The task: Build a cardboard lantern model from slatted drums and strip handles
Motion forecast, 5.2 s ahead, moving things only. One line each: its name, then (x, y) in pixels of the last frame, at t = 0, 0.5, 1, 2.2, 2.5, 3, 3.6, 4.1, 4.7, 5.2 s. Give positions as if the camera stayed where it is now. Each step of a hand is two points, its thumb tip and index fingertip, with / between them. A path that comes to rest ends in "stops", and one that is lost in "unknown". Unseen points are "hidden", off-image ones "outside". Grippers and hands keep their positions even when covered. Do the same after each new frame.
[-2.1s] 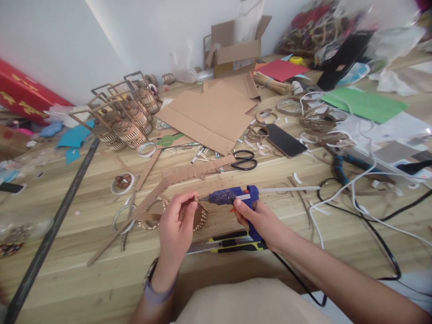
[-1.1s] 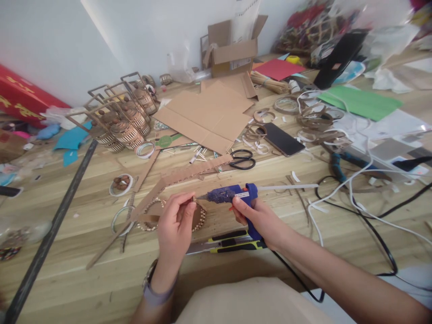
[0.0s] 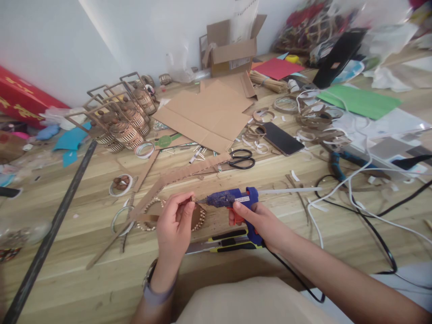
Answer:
blue hot glue gun: (238, 200) (237, 199) (237, 197) (262, 192) (259, 194) stops
folded cardboard strip handle: (169, 176) (169, 176) (168, 175) (169, 176) (170, 176) (179, 186) (179, 194) (176, 193) stops
right hand: (232, 200)/(231, 220) (232, 199)/(235, 221) (229, 197)/(235, 217) (256, 192)/(271, 209) (254, 162)/(249, 155) (219, 187)/(210, 185) (204, 205)/(199, 204) (201, 205)/(198, 202) stops

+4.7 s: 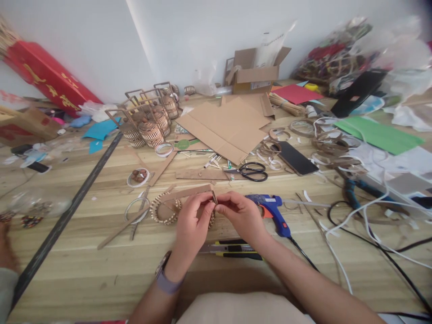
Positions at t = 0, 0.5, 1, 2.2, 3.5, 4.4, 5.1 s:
folded cardboard strip handle: (193, 191) (192, 191) (194, 191) (197, 194) (210, 193) (213, 181) (217, 178)
left hand: (210, 202)/(213, 199) (211, 202)/(214, 199) (211, 203)/(215, 199) (215, 204)/(217, 197) (210, 221)/(215, 222) (218, 219)/(222, 211) (201, 198)/(204, 193)
right hand: (215, 206)/(213, 203) (214, 206)/(215, 204) (215, 207)/(214, 205) (216, 207)/(215, 205) (211, 223)/(210, 227) (231, 210)/(224, 205) (234, 197)/(229, 198)

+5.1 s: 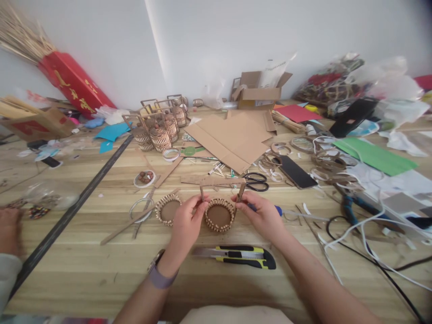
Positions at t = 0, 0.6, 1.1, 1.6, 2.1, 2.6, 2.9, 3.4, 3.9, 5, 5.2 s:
slatted cardboard drum: (168, 209) (168, 209) (171, 209) (177, 222) (220, 227) (218, 212) (219, 210) (221, 207) stops
left hand: (206, 201)/(209, 197) (204, 207)/(205, 200) (174, 221)/(178, 214) (173, 237)/(179, 238) (217, 247)/(223, 254) (219, 233)/(224, 235) (219, 230)/(225, 232) (206, 222)/(210, 209) (208, 202)/(209, 198) (209, 206)/(207, 196) (218, 223)/(205, 193)
right hand: (237, 202)/(232, 203) (242, 206)/(233, 201) (239, 206)/(239, 199) (237, 204)/(235, 205) (238, 206)/(234, 204) (234, 210)/(233, 206) (238, 206)/(234, 206) (242, 206)/(238, 200) (221, 221)/(221, 223) (226, 220)/(221, 213) (243, 216)/(240, 208)

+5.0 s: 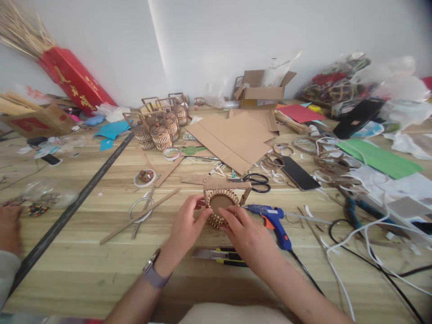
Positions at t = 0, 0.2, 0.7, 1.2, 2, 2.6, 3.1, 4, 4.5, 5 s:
folded cardboard strip handle: (227, 185) (227, 186) (228, 185) (237, 186) (244, 190) (244, 188) (243, 186) (222, 195) (222, 195) (231, 189)
slatted cardboard drum: (221, 206) (222, 207) (223, 207) (229, 209) (233, 208) (232, 210) (233, 214) (222, 211) (222, 211) (227, 209)
slatted cardboard drum: (219, 221) (222, 222) (223, 222) (228, 223) (230, 223) (230, 223) (229, 225) (222, 223) stops
left hand: (210, 208)/(208, 197) (218, 225)/(206, 194) (224, 226)/(211, 193) (230, 192)/(231, 173) (243, 191)/(237, 176) (236, 191)/(237, 184) (252, 199)/(242, 181) (197, 183)/(197, 178) (205, 175)/(204, 177) (240, 189)/(234, 175)
right hand: (227, 222)/(222, 215) (244, 219)/(242, 210) (239, 220)/(235, 210) (247, 225)/(241, 207) (248, 237)/(241, 222) (250, 245)/(243, 231) unknown

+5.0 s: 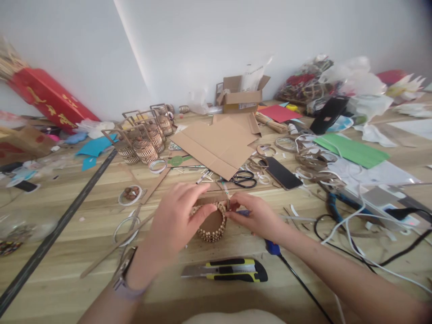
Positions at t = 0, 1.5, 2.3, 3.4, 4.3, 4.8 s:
folded cardboard strip handle: (213, 200) (226, 201) (225, 200) (159, 149) (156, 151) (163, 152)
slatted cardboard drum: (211, 221) (218, 221) (219, 222) (167, 174) (167, 171) (170, 171)
slatted cardboard drum: (211, 236) (218, 234) (218, 234) (170, 184) (169, 181) (173, 181)
left hand: (214, 203)/(211, 188) (217, 201)/(219, 197) (217, 201)/(219, 197) (159, 148)/(163, 148) (147, 156)/(139, 147) (173, 175)/(172, 171)
right hand: (227, 212)/(229, 214) (228, 207)/(232, 215) (227, 211)/(229, 216) (211, 194)/(208, 191) (214, 190)/(210, 194) (173, 182)/(174, 177)

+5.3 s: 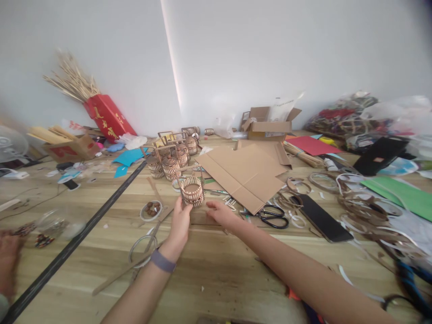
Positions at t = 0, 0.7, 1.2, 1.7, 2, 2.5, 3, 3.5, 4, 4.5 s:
blue hot glue gun: (304, 304) (304, 304) (304, 304) (304, 304) (304, 304) (318, 276) (312, 260) stops
yellow and black utility knife: outside outside outside outside (254, 323) (228, 271) (206, 233) (205, 230) stops
left hand: (193, 203)/(188, 191) (207, 248)/(208, 231) (217, 323)/(229, 309) outside/(232, 314) (220, 307)/(229, 300) (204, 268)/(206, 260) (188, 240)/(188, 233) (185, 234)/(190, 227) (186, 232)/(190, 224) (189, 228)/(193, 220)
right hand: (201, 209)/(201, 204) (313, 244)/(305, 240) (313, 226)/(327, 220) (317, 222)/(331, 216) (317, 226)/(325, 221) (324, 297)/(315, 266) (319, 277)/(310, 251) (298, 238)/(300, 230) (262, 191)/(263, 191) (275, 182)/(273, 179)

